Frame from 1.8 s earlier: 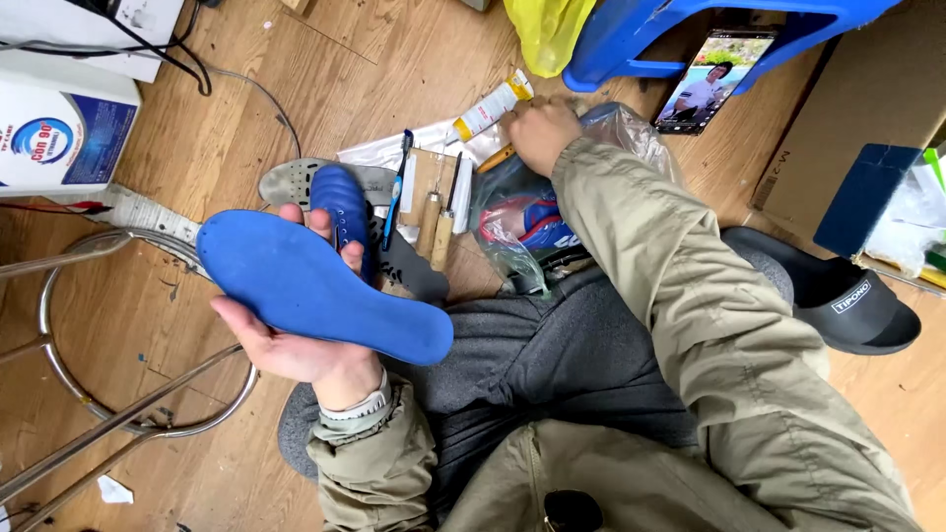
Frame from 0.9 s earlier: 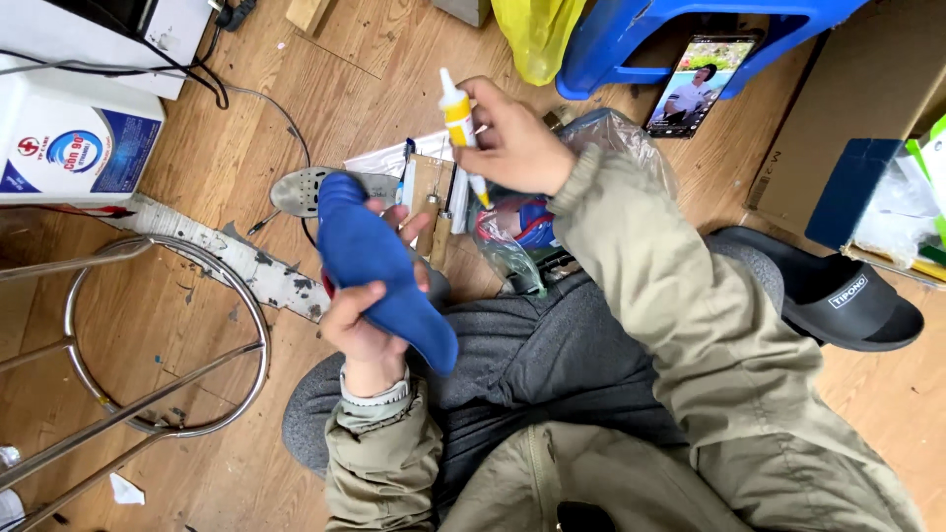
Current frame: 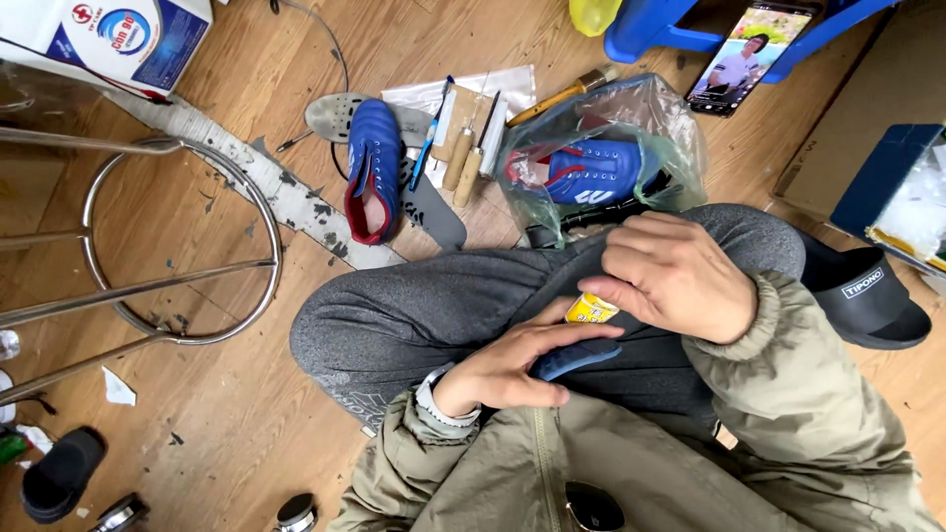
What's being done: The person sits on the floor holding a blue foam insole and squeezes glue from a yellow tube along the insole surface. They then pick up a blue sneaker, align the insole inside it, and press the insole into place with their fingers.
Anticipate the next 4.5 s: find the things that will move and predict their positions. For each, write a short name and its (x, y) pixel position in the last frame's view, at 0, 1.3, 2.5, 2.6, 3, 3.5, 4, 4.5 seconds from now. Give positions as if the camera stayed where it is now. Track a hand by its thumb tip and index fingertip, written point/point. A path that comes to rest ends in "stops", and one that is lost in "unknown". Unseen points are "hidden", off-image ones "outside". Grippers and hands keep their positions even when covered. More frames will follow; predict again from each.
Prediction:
blue foam insole: (573, 358) (516, 342) (442, 296) (438, 286) (509, 307) (519, 326) (522, 288) (526, 276)
yellow and white glue tube: (590, 309) (542, 296) (461, 236) (460, 225) (568, 258) (641, 263) (695, 328) (674, 255)
left hand: (566, 408)/(617, 335) (495, 385)/(572, 316) (431, 310)/(480, 235) (423, 295)/(471, 210) (485, 327)/(543, 258) (506, 346)/(582, 282) (468, 222)/(549, 229) (463, 227)/(549, 219)
right hand: (582, 286)/(631, 284) (554, 231)/(552, 222) (523, 97)/(486, 90) (523, 142)/(484, 131) (585, 276)/(554, 240) (626, 232)/(619, 200) (623, 282)/(650, 247) (628, 246)/(611, 208)

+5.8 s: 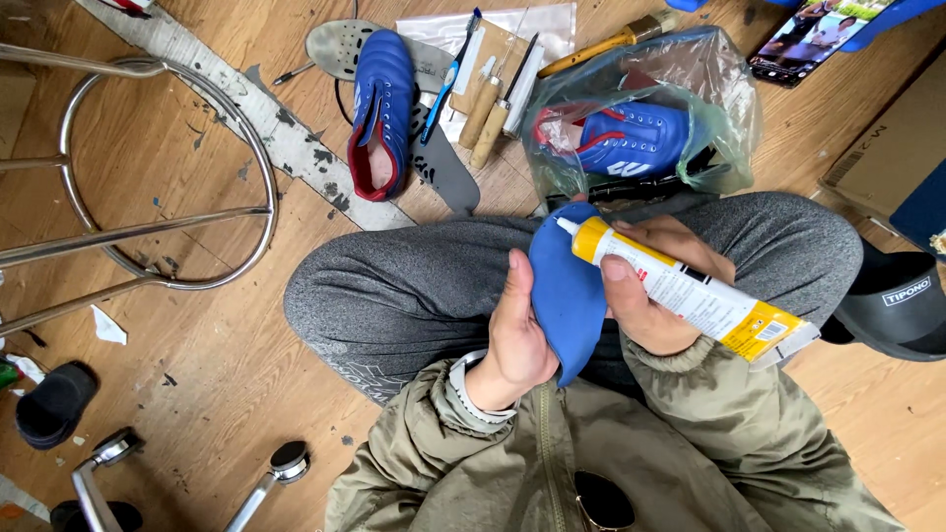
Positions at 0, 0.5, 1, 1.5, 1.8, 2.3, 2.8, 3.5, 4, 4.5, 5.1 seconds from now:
yellow and white glue tube: (686, 293) (681, 293) (699, 290) (701, 290) (676, 297) (680, 303) (675, 312) (705, 297) (710, 304) (715, 306) (712, 295)
left hand: (518, 251)/(578, 200) (515, 242)/(579, 202) (523, 255)/(579, 221) (514, 251)/(599, 232) (526, 246)/(584, 213) (526, 243)/(592, 208) (524, 240)/(597, 217) (529, 243)/(598, 214) (528, 247)/(602, 224) (509, 243)/(596, 230) (507, 246)/(594, 229)
right hand: (598, 259)/(621, 237) (598, 258)/(618, 235) (616, 249)/(639, 229) (625, 244)/(645, 233) (600, 258)/(623, 241) (600, 262)/(618, 242) (598, 274)/(609, 255) (637, 253)/(650, 241) (638, 261)/(650, 249) (638, 264)/(655, 252) (634, 254)/(649, 248)

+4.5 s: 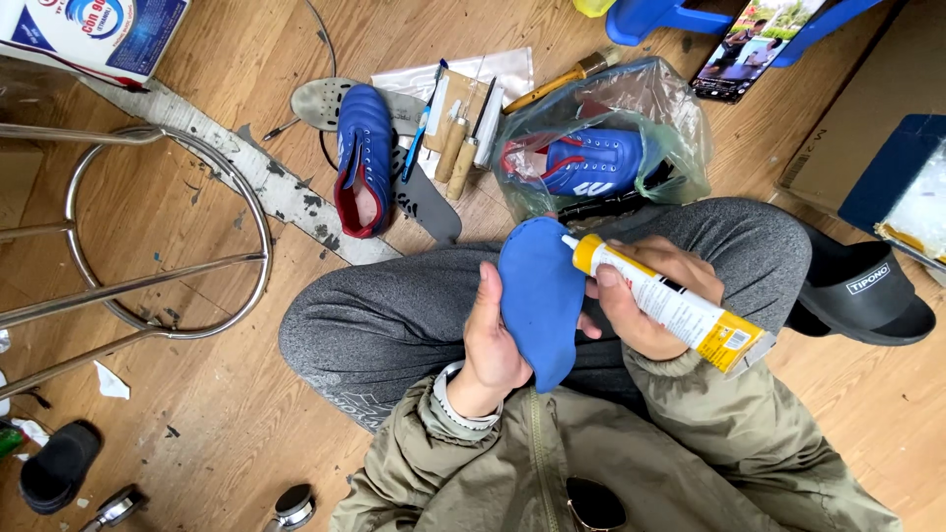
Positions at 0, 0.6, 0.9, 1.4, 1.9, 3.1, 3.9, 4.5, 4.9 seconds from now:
blue foam insole: (541, 300) (539, 300) (546, 301) (544, 304) (547, 306) (554, 305) (542, 304) (544, 302) (480, 235)
yellow and white glue tube: (670, 304) (665, 294) (649, 297) (639, 306) (632, 317) (663, 302) (639, 300) (629, 304) (664, 238)
left hand: (481, 262)/(560, 244) (480, 265)/(558, 244) (498, 263)/(563, 238) (500, 260)/(562, 226) (501, 268)/(550, 224) (510, 273)/(572, 246) (487, 249)/(570, 227) (494, 239)/(556, 229) (377, 195)/(450, 144)
right hand: (598, 271)/(612, 260) (591, 262)/(605, 256) (577, 266)/(593, 254) (569, 278)/(580, 259) (565, 282)/(574, 267) (591, 262)/(605, 250) (567, 275)/(579, 253) (558, 285)/(566, 272) (665, 231)/(621, 232)

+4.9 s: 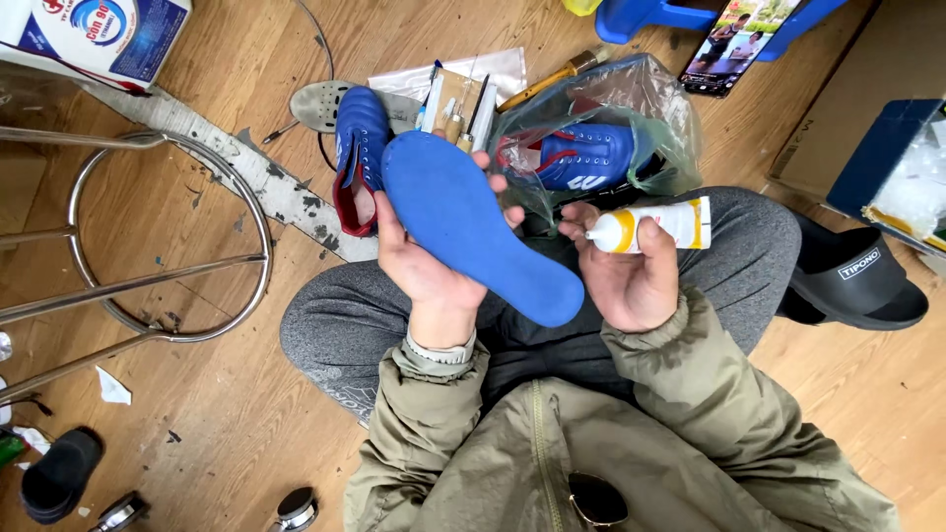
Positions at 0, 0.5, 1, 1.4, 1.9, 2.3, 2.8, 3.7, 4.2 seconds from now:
blue foam insole: (473, 229) (474, 171) (473, 171) (470, 170) (469, 169) (463, 169) (459, 172) (450, 168) (451, 168)
yellow and white glue tube: (652, 228) (654, 218) (645, 294) (633, 310) (629, 318) (656, 304) (662, 297) (664, 274) (664, 272)
left hand: (370, 191)/(442, 140) (433, 209)/(535, 186) (428, 198)/(515, 186) (425, 203)/(508, 178) (424, 204)/(512, 192) (417, 203)/(507, 194) (427, 207)/(502, 168) (419, 211)/(489, 162) (422, 211)/(494, 168)
right hand: (653, 220)/(610, 223) (657, 197)/(599, 194) (569, 296)/(577, 287) (554, 309)/(568, 298) (554, 314)/(569, 309) (577, 302)/(596, 298) (590, 295)/(605, 293) (595, 277)/(614, 273) (597, 275)/(609, 270)

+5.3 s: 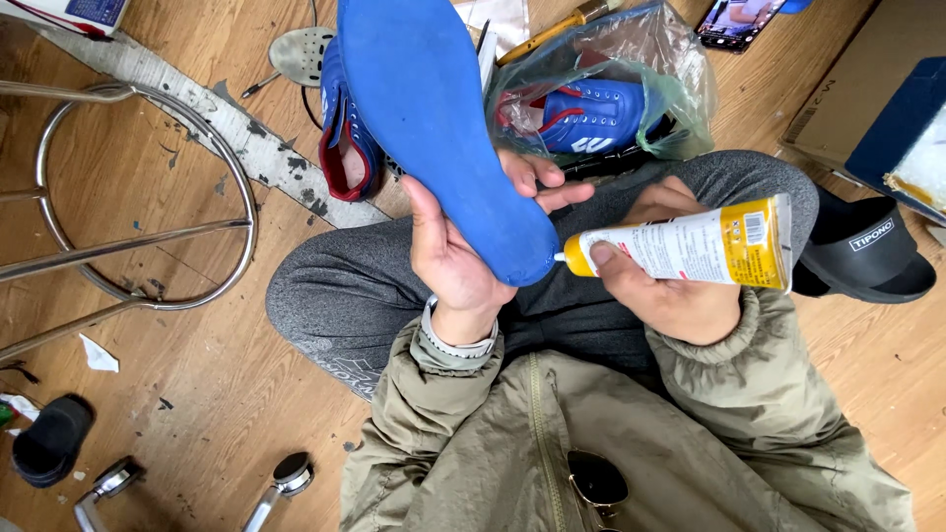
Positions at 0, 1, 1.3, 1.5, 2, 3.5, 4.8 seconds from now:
blue foam insole: (438, 129) (422, 129) (428, 128) (434, 130) (432, 129) (460, 131) (506, 133)
yellow and white glue tube: (677, 247) (654, 276) (683, 259) (687, 245) (680, 247) (625, 286) (711, 223)
left hand: (407, 180)/(486, 130) (396, 182)/(478, 130) (398, 182)/(478, 126) (398, 180)/(501, 160) (396, 182)/(503, 162) (418, 169)/(517, 150) (457, 183)/(541, 149)
right hand: (601, 251)/(619, 249) (573, 275)/(585, 283) (604, 251)/(618, 256) (597, 232)/(616, 248) (600, 238)/(616, 242) (546, 286)/(553, 284) (612, 231)/(610, 223)

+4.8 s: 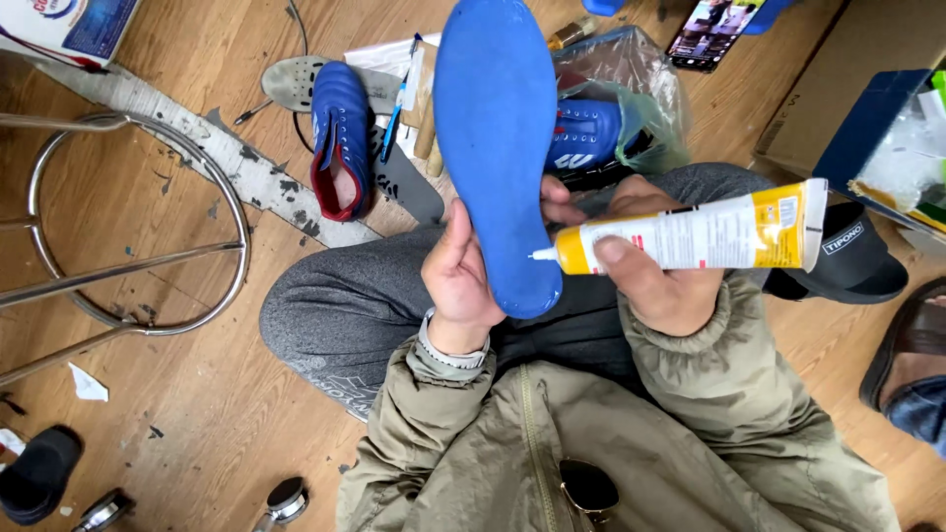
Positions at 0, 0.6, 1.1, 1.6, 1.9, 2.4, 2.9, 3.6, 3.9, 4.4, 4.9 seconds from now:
blue foam insole: (498, 155) (547, 183) (518, 144) (529, 135) (543, 126) (496, 276) (496, 257) (502, 229) (507, 233) (510, 238) (516, 245)
yellow and white glue tube: (689, 236) (699, 206) (721, 208) (736, 228) (727, 246) (620, 327) (610, 341) (639, 316) (697, 299) (633, 309) (635, 290)
left hand: (453, 202)/(531, 170) (480, 215)/(565, 194) (456, 184)/(494, 161) unknown
right hand: (599, 245)/(597, 237) (617, 205)/(607, 189) (666, 227)/(669, 202) (665, 246)/(678, 215) (599, 224)/(617, 213) (547, 313)/(547, 307) (535, 334)/(536, 323) (553, 291)/(557, 271) (618, 226)/(639, 257) (542, 289)/(547, 270) (544, 292)/(538, 285)

